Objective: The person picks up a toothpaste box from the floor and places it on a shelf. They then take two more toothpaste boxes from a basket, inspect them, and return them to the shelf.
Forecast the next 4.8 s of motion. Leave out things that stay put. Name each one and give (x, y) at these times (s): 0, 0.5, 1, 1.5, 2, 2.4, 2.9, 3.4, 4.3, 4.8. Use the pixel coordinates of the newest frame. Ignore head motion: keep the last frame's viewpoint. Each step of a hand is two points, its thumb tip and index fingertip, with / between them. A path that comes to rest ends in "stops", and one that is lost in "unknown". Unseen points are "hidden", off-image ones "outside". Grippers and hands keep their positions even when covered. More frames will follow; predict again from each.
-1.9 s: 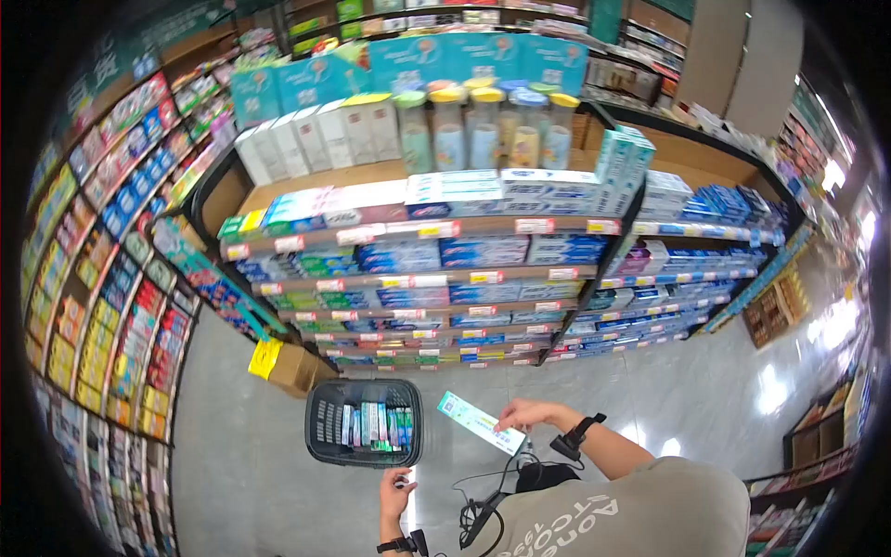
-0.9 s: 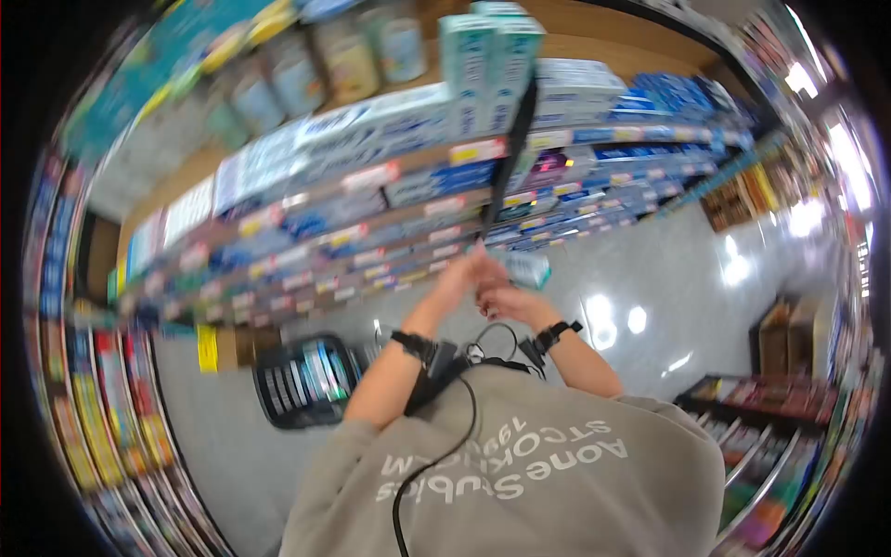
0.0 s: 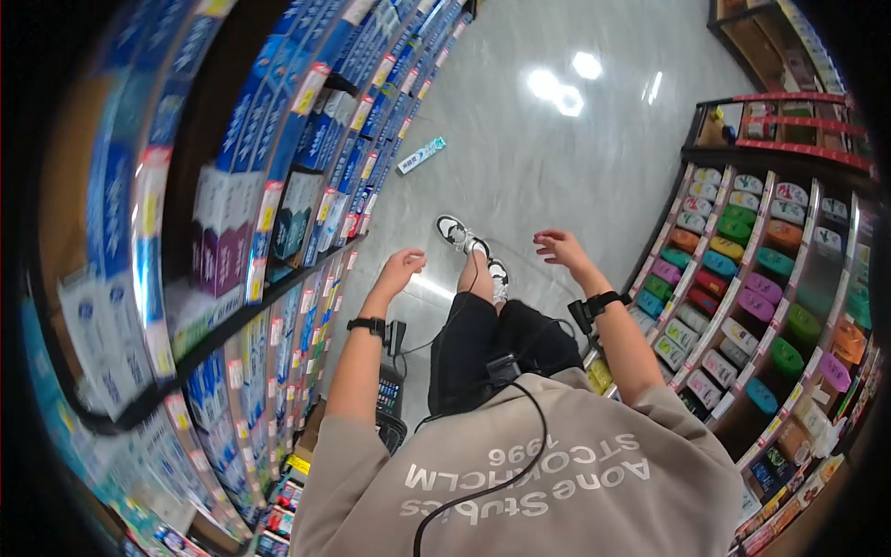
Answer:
teal and white toothpaste box: (420, 156) (420, 156) (420, 156) (423, 165) (456, 123) (470, 87) (444, 170) (480, 302) (391, 426) (422, 426)
left hand: (424, 260)/(423, 255) (431, 183)/(422, 172) (436, 167)/(435, 158) (436, 176)/(437, 160) (477, 140)/(461, 119) (484, 116)/(469, 79) (417, 319)/(401, 267) (471, 423)/(455, 380) (414, 460)/(423, 445) (381, 461)/(380, 457)
right hand: (539, 238)/(534, 238) (523, 219)/(523, 210) (533, 205)/(526, 203) (536, 195)/(529, 195) (535, 183)/(532, 182) (519, 111)/(520, 74) (490, 220)/(481, 174) (507, 352)/(486, 316) (404, 476)/(391, 442) (436, 463)/(428, 435)

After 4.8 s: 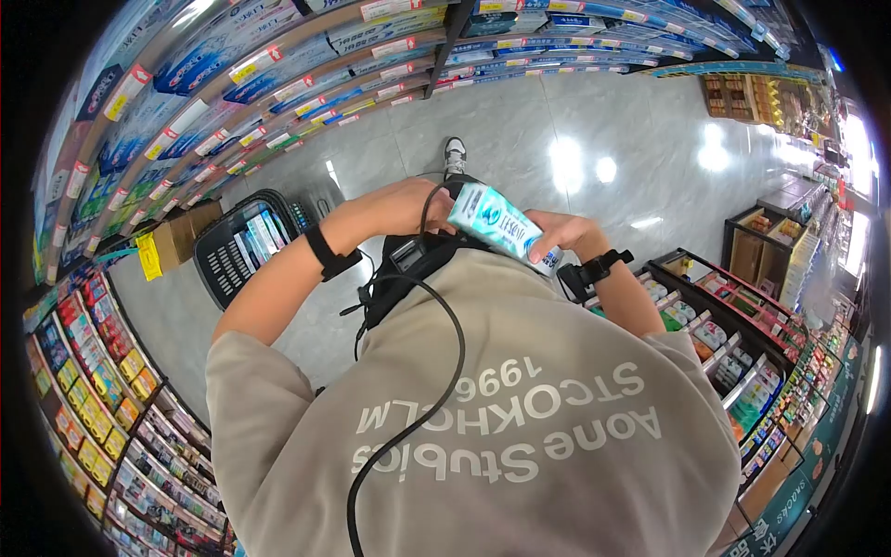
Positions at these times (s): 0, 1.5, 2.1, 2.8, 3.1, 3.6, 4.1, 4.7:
teal and white toothpaste box: (503, 228) (577, 113) outside hidden outside hidden hidden hidden
left hand: (442, 227)/(439, 222) (319, 175)/(321, 165) unknown
right hand: (530, 262)/(500, 241) (582, 157)/(558, 124) outside outside outside outside unknown

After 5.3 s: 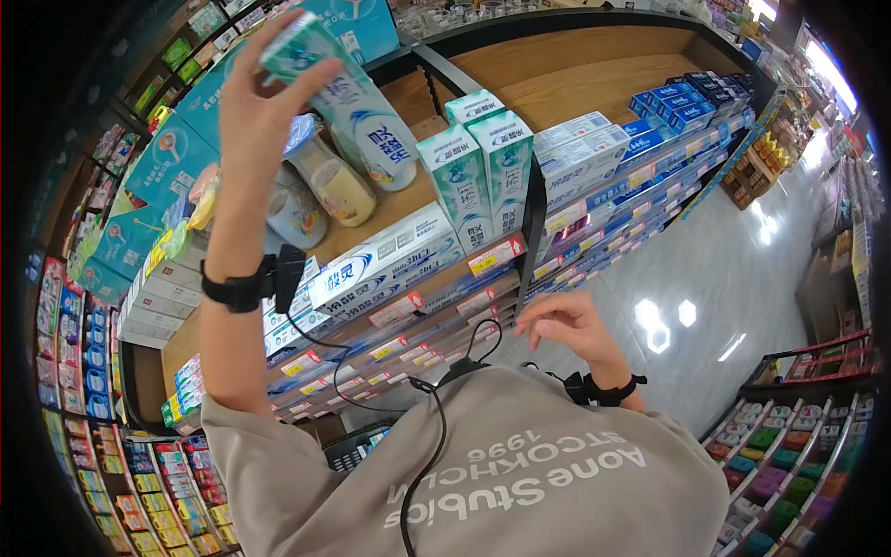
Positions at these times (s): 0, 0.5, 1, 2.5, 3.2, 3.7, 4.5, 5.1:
teal and white toothpaste box: (345, 100) (411, 110) (435, 127) hidden hidden hidden hidden hidden
green and blue Darlie toothpaste box: hidden hidden hidden hidden (413, 451) (413, 451) (420, 446) (397, 469)
left hand: (333, 64)/(305, 21) (427, 107)/(409, 66) (423, 118)/(435, 113) outside (359, 550)/(364, 544) (435, 537)/(441, 533) (460, 525)/(460, 523) (437, 555)/(435, 554)
right hand: (537, 327)/(521, 321) (545, 324)/(532, 320) (535, 312)/(522, 309) (374, 470)/(372, 466) (361, 465)/(363, 464) (386, 451)/(389, 449) (424, 445)/(422, 450) (400, 467)/(397, 469)

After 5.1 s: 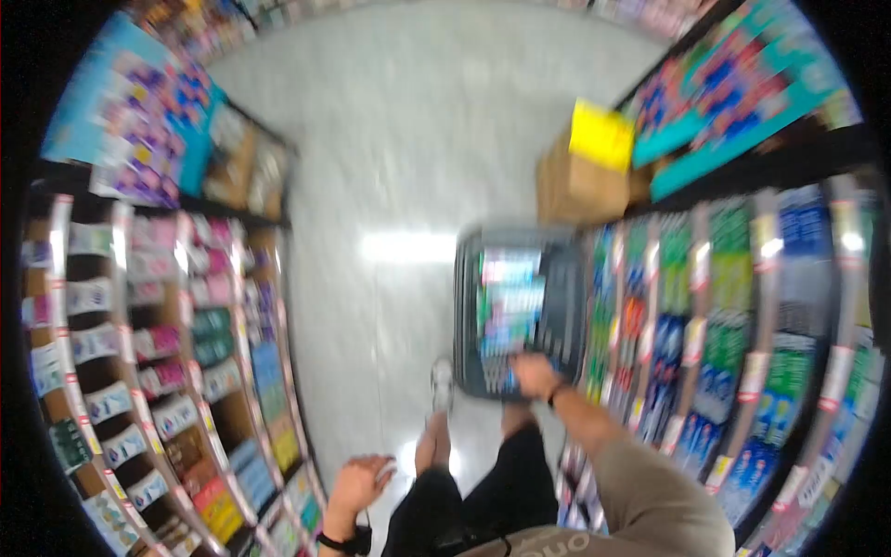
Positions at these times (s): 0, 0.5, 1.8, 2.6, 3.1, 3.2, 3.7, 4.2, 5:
green and blue Darlie toothpaste box: (518, 370) (583, 444) outside outside outside outside outside (710, 514) hidden
left hand: (393, 474)/(390, 463) (453, 512)/(457, 481) outside outside outside outside (485, 546)/(526, 503) (684, 482)/(698, 429) (762, 552)/(807, 489)
right hand: (521, 380)/(517, 367) (560, 456)/(589, 419) outside outside outside outside outside (691, 556)/(733, 509) unknown

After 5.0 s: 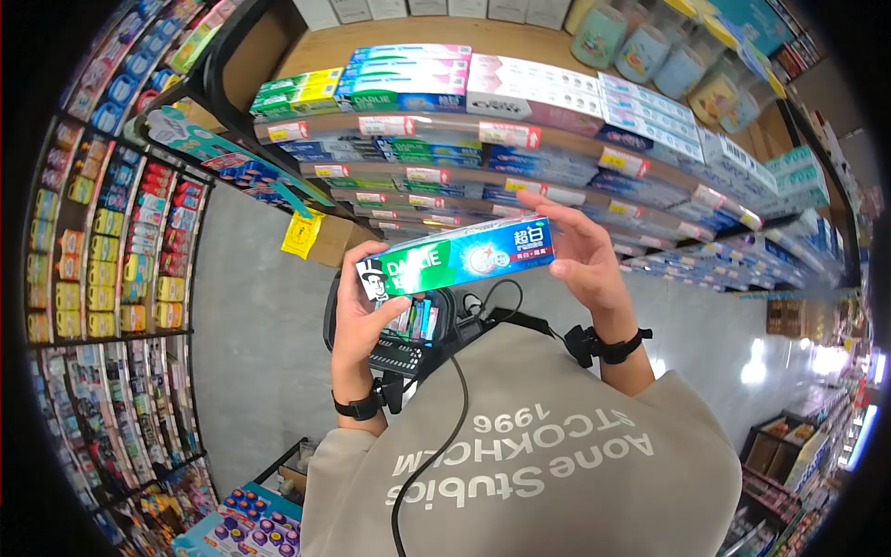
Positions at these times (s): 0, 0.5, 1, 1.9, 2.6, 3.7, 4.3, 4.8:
green and blue Darlie toothpaste box: (457, 256) (457, 296) (455, 292) (465, 280) (487, 286) (456, 278) (416, 37) (422, 23)
left hand: (411, 303)/(383, 247) (409, 334)/(391, 278) (406, 329)/(389, 271) (400, 286)/(412, 290) (425, 290)/(432, 286) (408, 312)/(404, 266) (353, 69)/(368, 21) (383, 37)/(399, 11)
right hand: (551, 273)/(537, 203) (537, 329)/(538, 254) (530, 328)/(539, 259) (537, 255)/(528, 256) (550, 245)/(545, 269) (527, 285)/(521, 247) (508, 48)/(492, 10) (478, 23)/(470, 14)

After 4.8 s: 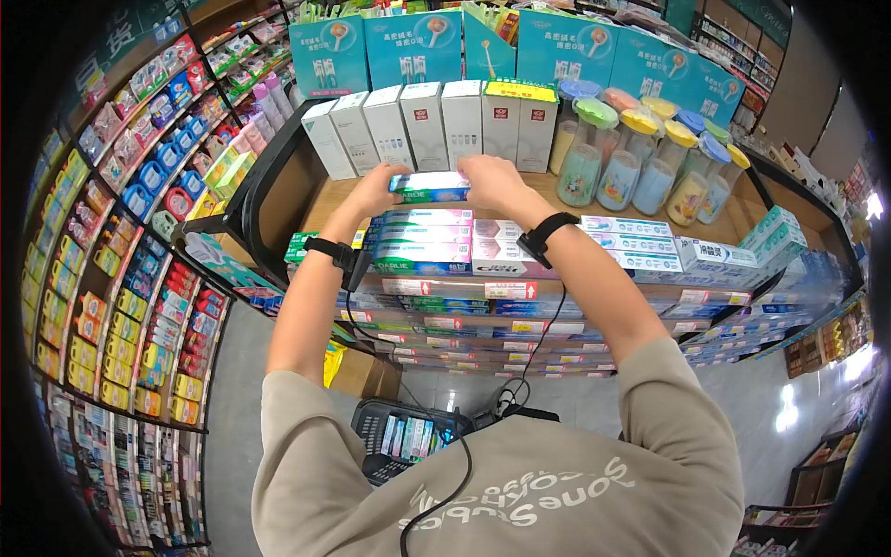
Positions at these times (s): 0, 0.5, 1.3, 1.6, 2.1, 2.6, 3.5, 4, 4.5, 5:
green and blue Darlie toothpaste box: (429, 187) (427, 202) stops
green and blue Darlie toothpaste box: hidden hidden (448, 452) (448, 452) (448, 452) (444, 448) (385, 428) (437, 391) (487, 374) (470, 402)
left hand: (397, 201)/(408, 174) (406, 209)/(408, 194) (290, 453)/(293, 447) (341, 480)/(347, 478) (423, 475)/(423, 476) (446, 446)/(444, 445) (383, 434)/(383, 429) (434, 410)/(432, 398) (455, 401)/(448, 370) (436, 412)/(420, 388)
right hand: (475, 188)/(468, 178) (459, 215)/(451, 195) (482, 382)/(456, 363) (424, 426)/(417, 419) (436, 418)/(436, 404) (436, 419)/(431, 407) (415, 417)/(411, 394) (463, 412)/(450, 386) (531, 361)/(514, 362) (511, 405)/(500, 378)

